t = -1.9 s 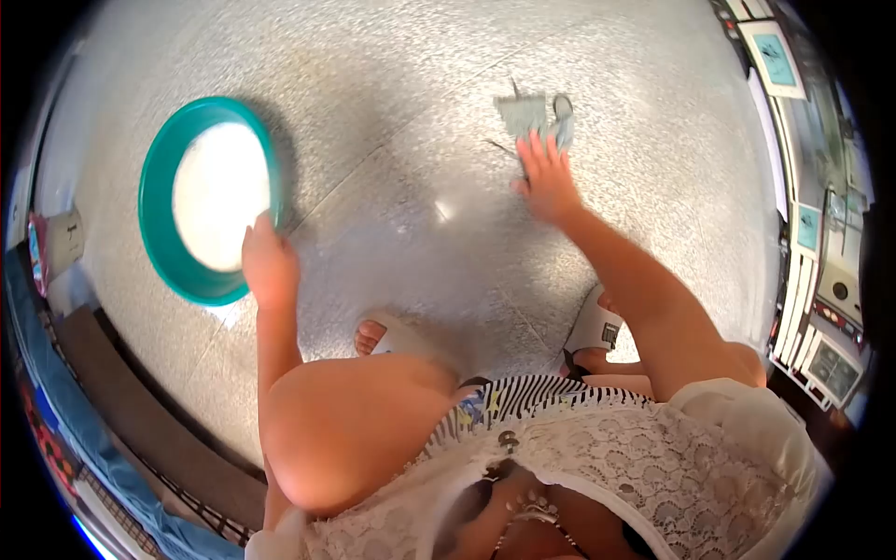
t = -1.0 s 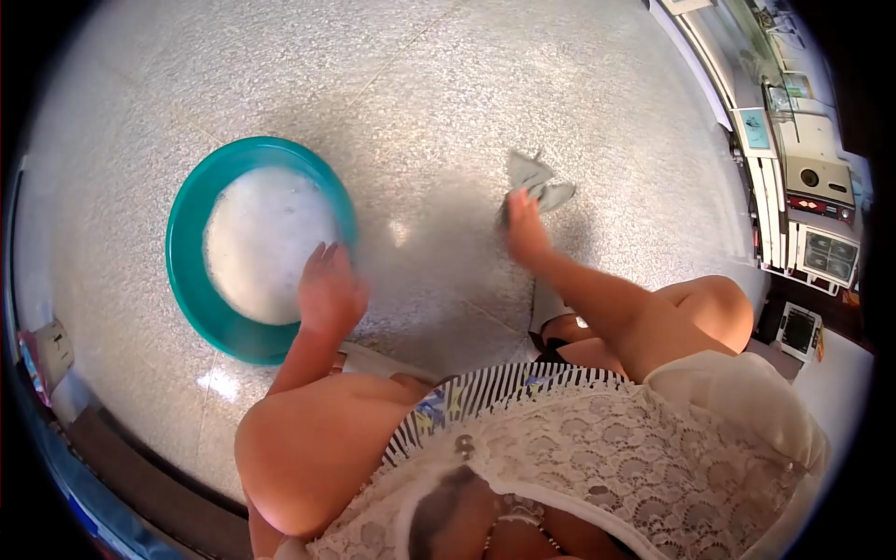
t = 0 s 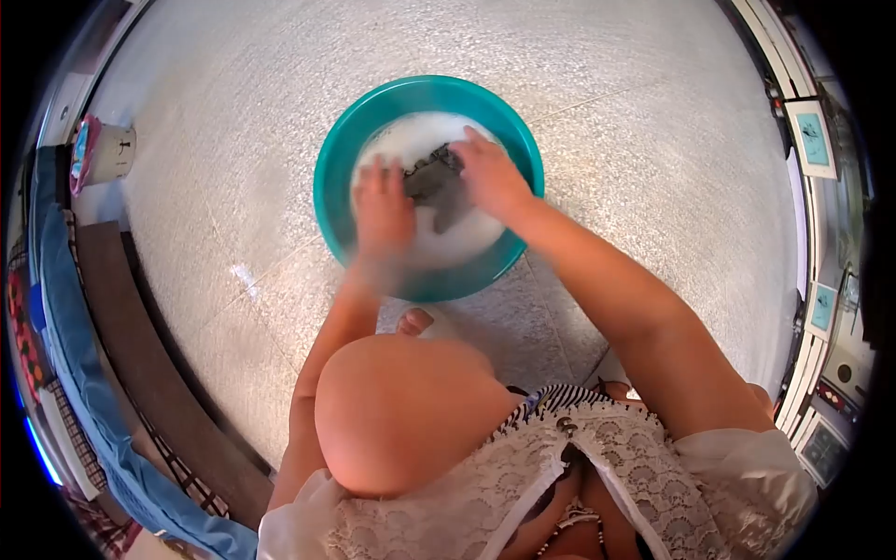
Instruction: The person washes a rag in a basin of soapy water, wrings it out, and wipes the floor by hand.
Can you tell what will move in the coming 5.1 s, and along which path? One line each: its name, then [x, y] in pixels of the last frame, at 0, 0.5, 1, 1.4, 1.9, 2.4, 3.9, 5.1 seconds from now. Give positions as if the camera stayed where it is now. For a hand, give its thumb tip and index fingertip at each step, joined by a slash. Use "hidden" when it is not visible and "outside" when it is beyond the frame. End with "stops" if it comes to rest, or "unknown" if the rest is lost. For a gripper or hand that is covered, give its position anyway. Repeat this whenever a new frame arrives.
gray-green cleaning rag: [437, 185] [408, 195] [404, 178] [425, 191] [420, 206] [432, 195] [437, 183] [443, 160]
left hand: [402, 201]/[395, 157] [383, 184]/[374, 174] [407, 189]/[426, 178] [405, 190]/[425, 186] [405, 196]/[422, 206] [407, 175]/[431, 171] [459, 208]/[462, 208] [407, 187]/[406, 160]
right hand: [463, 175]/[455, 144] [450, 174]/[446, 152] [418, 155]/[432, 153] [438, 154]/[446, 152] [428, 217]/[425, 201] [416, 169]/[410, 166] [428, 161]/[414, 162] [499, 105]/[474, 93]

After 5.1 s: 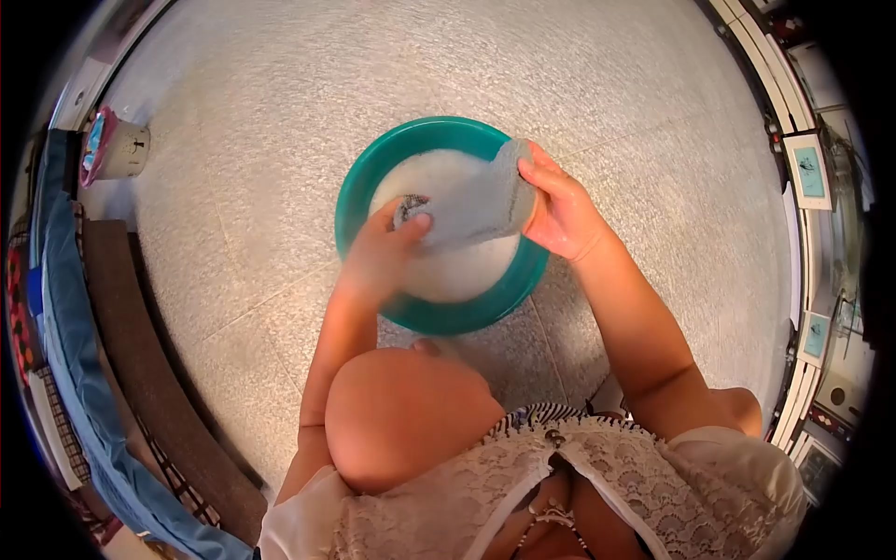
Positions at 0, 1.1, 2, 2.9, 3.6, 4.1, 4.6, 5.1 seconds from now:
teal plastic basin: [444, 225] [485, 229] [623, 236] [625, 228] stops
gray-green cleaning rag: [468, 206] [699, 283] [758, 266] [720, 326] [719, 331] [757, 313] [747, 334] [778, 325]
left hand: [431, 228]/[430, 201] [555, 242]/[519, 225] [632, 250]/[615, 232] [726, 304]/[734, 277] [682, 371]/[683, 353] [712, 316]/[724, 280] [731, 309]/[744, 269] [735, 313]/[746, 270]
right hand: [525, 162]/[503, 147] [677, 291]/[688, 272] [750, 256]/[756, 248] [697, 327]/[713, 310] [705, 349]/[715, 330] [748, 313]/[759, 303] [741, 335]/[748, 322] [774, 316]/[778, 318]

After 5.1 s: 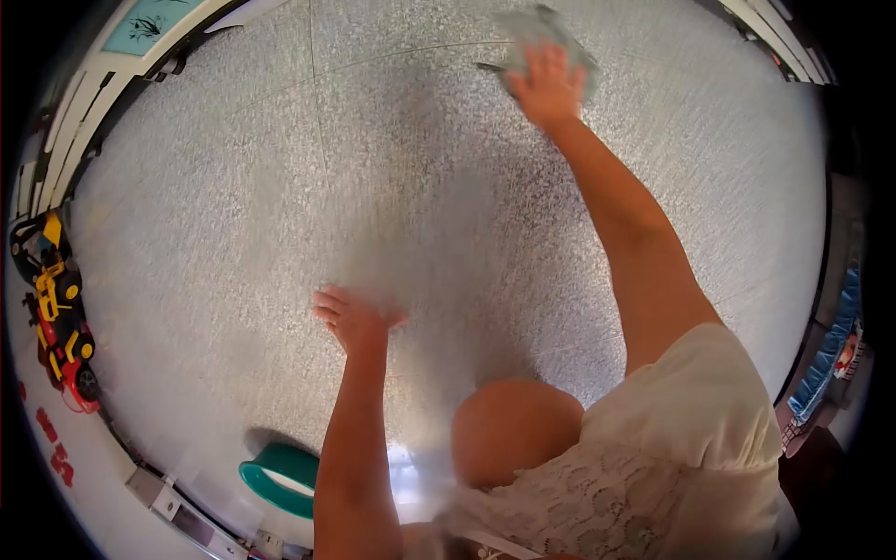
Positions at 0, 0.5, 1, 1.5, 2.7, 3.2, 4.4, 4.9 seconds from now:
gray-green cleaning rag: [543, 53] [401, 78] [697, 218] [551, 179] [413, 419] [380, 497] [430, 497] [432, 511]
left hand: [405, 320]/[325, 289] [394, 328]/[325, 285] [385, 329]/[328, 282] [415, 360]/[377, 333] [457, 519]/[447, 514] [425, 514]/[412, 514] [448, 516]/[434, 517] [466, 532]/[462, 533]
right hand: [510, 73]/[528, 44] [372, 127]/[363, 92] [670, 221]/[688, 202] [504, 204]/[509, 169] [454, 419]/[433, 427] [404, 499]/[386, 505] [463, 498]/[451, 501] [459, 507]/[447, 515]

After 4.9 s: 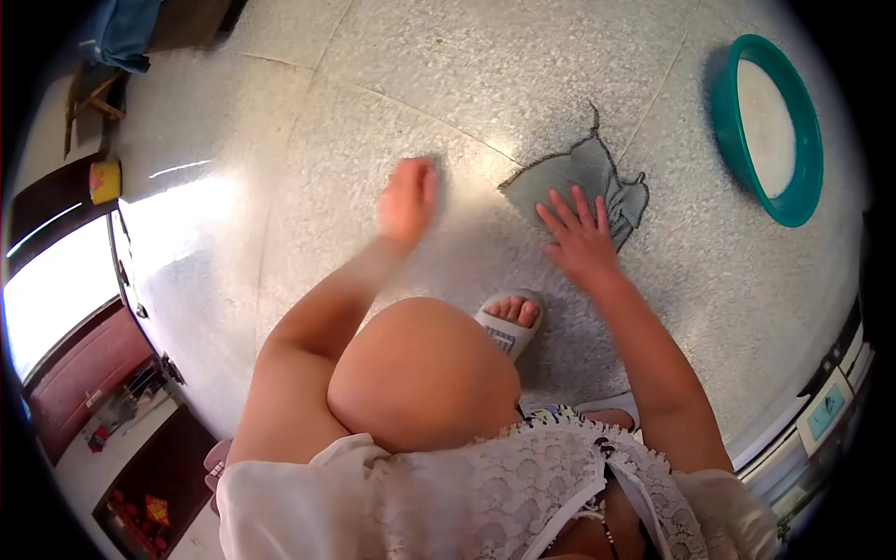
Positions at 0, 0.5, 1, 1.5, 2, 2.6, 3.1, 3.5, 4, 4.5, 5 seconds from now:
gray-green cleaning rag: [577, 193] [576, 195] [579, 195] [582, 197] [488, 63] [527, 195] [431, 146] [440, 199] [354, 76] [286, 30] [264, 99]
left hand: [431, 178]/[429, 163] [394, 178]/[390, 178] [451, 189]/[460, 189] [574, 233]/[589, 205] [478, 66]/[467, 34] [532, 230]/[537, 187] [448, 186]/[423, 150] [459, 242]/[439, 196] [373, 77]/[343, 53] [300, 25]/[277, 23] [271, 94]/[248, 94]
right hand: [552, 247]/[543, 206] [552, 251]/[543, 208] [549, 252]/[544, 210] [546, 247]/[541, 220] [633, 245]/[627, 234] [589, 262]/[582, 254] [615, 278]/[612, 268] [538, 261]/[537, 254] [442, 65]/[436, 36] [406, 28]/outside [396, 23]/outside

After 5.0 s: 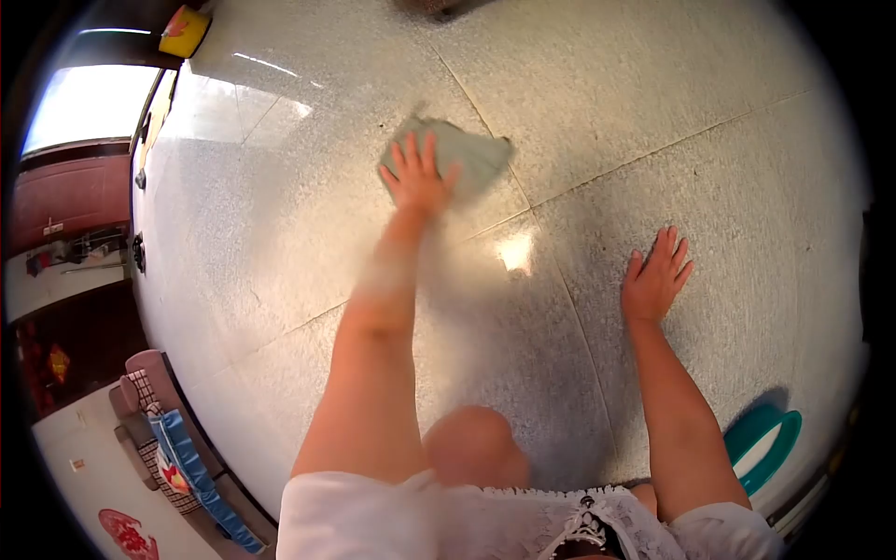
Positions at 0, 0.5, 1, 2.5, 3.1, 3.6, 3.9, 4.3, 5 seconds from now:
teal plastic basin: [759, 449] [759, 449] [759, 449] [695, 494] [625, 536] [611, 559] [623, 537] [598, 555] outside
gray-green cleaning rag: [445, 162] [482, 255] [479, 227] [632, 446] [513, 528] [540, 549] outside outside outside
left hand: [458, 167]/[428, 134] [500, 289]/[480, 242] [492, 252]/[468, 208] [604, 458]/[633, 451] [499, 530]/[515, 531] outside [567, 552]/[588, 549] outside outside
right hand: [639, 252]/[665, 228] [641, 255]/[665, 231] [618, 317]/[645, 285] [652, 528]/[653, 515] outside/[569, 553] [522, 544]/[540, 548] outside outside outside

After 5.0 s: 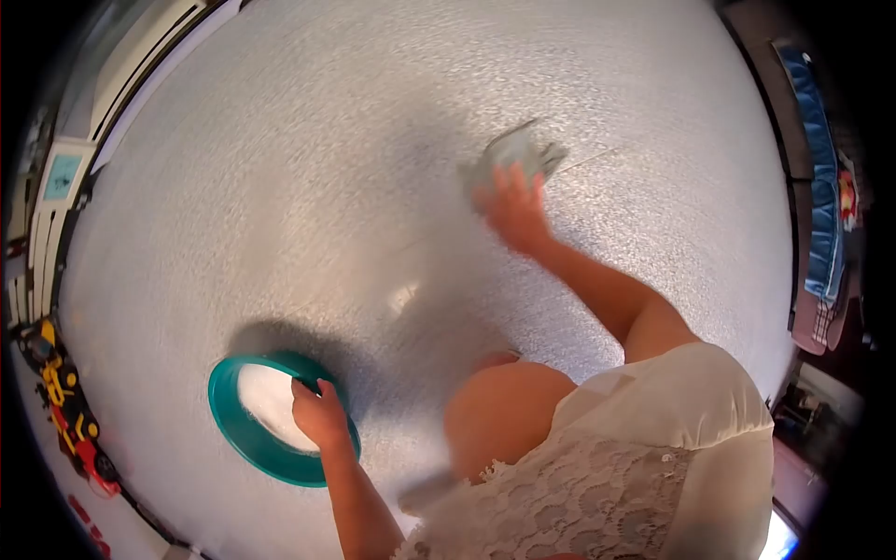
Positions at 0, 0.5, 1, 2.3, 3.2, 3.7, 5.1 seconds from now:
teal plastic basin: [284, 419] [299, 359] [315, 329] [310, 344] [310, 344] [311, 339] [314, 327]
gray-green cleaning rag: [511, 168] [398, 114] [618, 186] [497, 196] [509, 217] [502, 182] [298, 337]
left hand: [321, 380]/[306, 380] [357, 306]/[336, 310] [385, 273]/[355, 270] [371, 400]/[357, 377] [381, 381]/[370, 358] [380, 389]/[370, 369] [345, 359]/[304, 340]
right hand: [488, 213]/[481, 186] [393, 152]/[382, 127] [591, 207]/[600, 181] [483, 241]/[485, 201] [515, 247]/[510, 228] [487, 230]/[480, 203] [314, 335]/[298, 335]

